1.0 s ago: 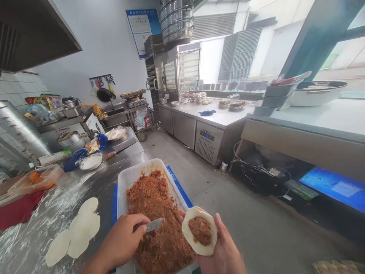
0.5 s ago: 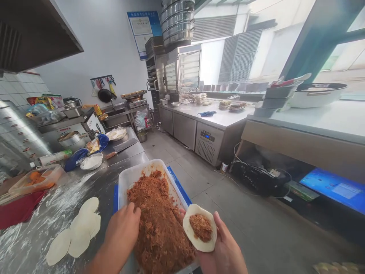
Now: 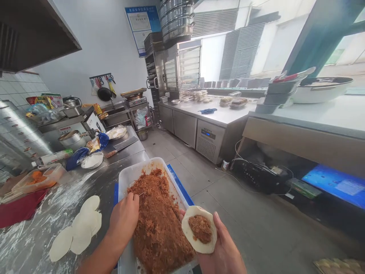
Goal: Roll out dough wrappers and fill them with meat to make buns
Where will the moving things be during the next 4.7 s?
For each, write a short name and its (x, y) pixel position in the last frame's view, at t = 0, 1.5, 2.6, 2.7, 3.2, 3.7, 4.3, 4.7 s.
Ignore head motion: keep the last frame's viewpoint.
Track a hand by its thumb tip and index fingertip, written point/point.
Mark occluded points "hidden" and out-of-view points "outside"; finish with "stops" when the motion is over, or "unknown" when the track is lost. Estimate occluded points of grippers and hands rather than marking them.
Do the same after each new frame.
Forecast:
flat metal filling spatula: (140, 195) hidden hidden hidden hidden outside outside outside
round dough wrapper / bun: (199, 229) (196, 231) (171, 237) (168, 239) outside outside outside outside
left hand: (129, 205)/(136, 205) (133, 218)/(139, 220) unknown
right hand: (212, 210)/(195, 207) (208, 213)/(192, 209) (182, 210)/(168, 213) (180, 211)/(166, 214) unknown

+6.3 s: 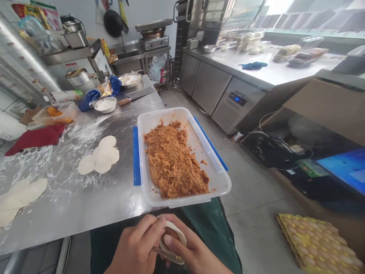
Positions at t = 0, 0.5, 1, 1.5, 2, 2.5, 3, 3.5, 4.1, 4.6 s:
flat metal filling spatula: (167, 255) (175, 265) (175, 265) (176, 266) (177, 260) (175, 260) (174, 264) (177, 261) (171, 265) (167, 264)
left hand: (158, 234)/(168, 222) (160, 239)/(173, 226) (160, 237)/(168, 232) (161, 239)/(171, 229) (161, 238)/(173, 219) (159, 233)/(171, 218) (163, 238)/(173, 226) (159, 237)/(173, 221) (159, 239)/(170, 225) (162, 243)/(170, 226)
right hand: (170, 234)/(160, 229) (165, 232)/(164, 239) (167, 236)/(161, 231) (167, 232)/(163, 234) (167, 231)/(163, 234) (177, 208)/(167, 231) (171, 210)/(163, 231) (171, 209)/(166, 234) (170, 207)/(159, 227) (170, 206)/(159, 227)

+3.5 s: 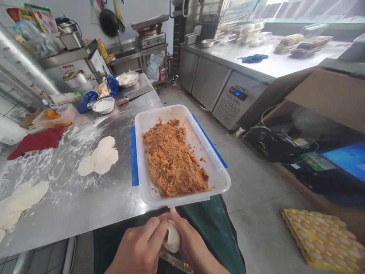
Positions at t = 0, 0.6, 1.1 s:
flat metal filling spatula: (175, 261) (168, 265) (163, 265)
right hand: (169, 208)/(164, 234) (168, 206)/(157, 226) (167, 205)/(157, 226)

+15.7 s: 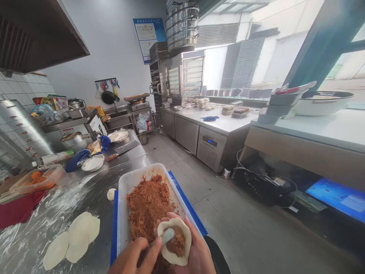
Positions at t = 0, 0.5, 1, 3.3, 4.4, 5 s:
flat metal filling spatula: hidden hidden (158, 255) outside outside outside
round dough wrapper / bun: (175, 241) (174, 241) (173, 238) outside outside outside
right hand: (183, 213)/(172, 214) (184, 214)/(172, 215) (184, 211)/(169, 212) outside outside outside

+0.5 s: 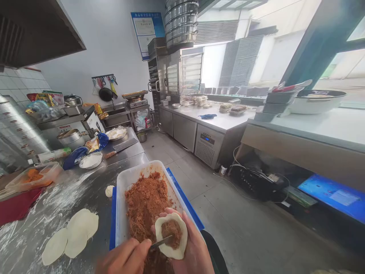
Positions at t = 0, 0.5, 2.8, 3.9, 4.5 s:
flat metal filling spatula: hidden (156, 249) outside outside outside
round dough wrapper / bun: (172, 235) (171, 233) outside outside outside
right hand: (182, 210)/(170, 210) (182, 206)/(167, 207) outside outside outside

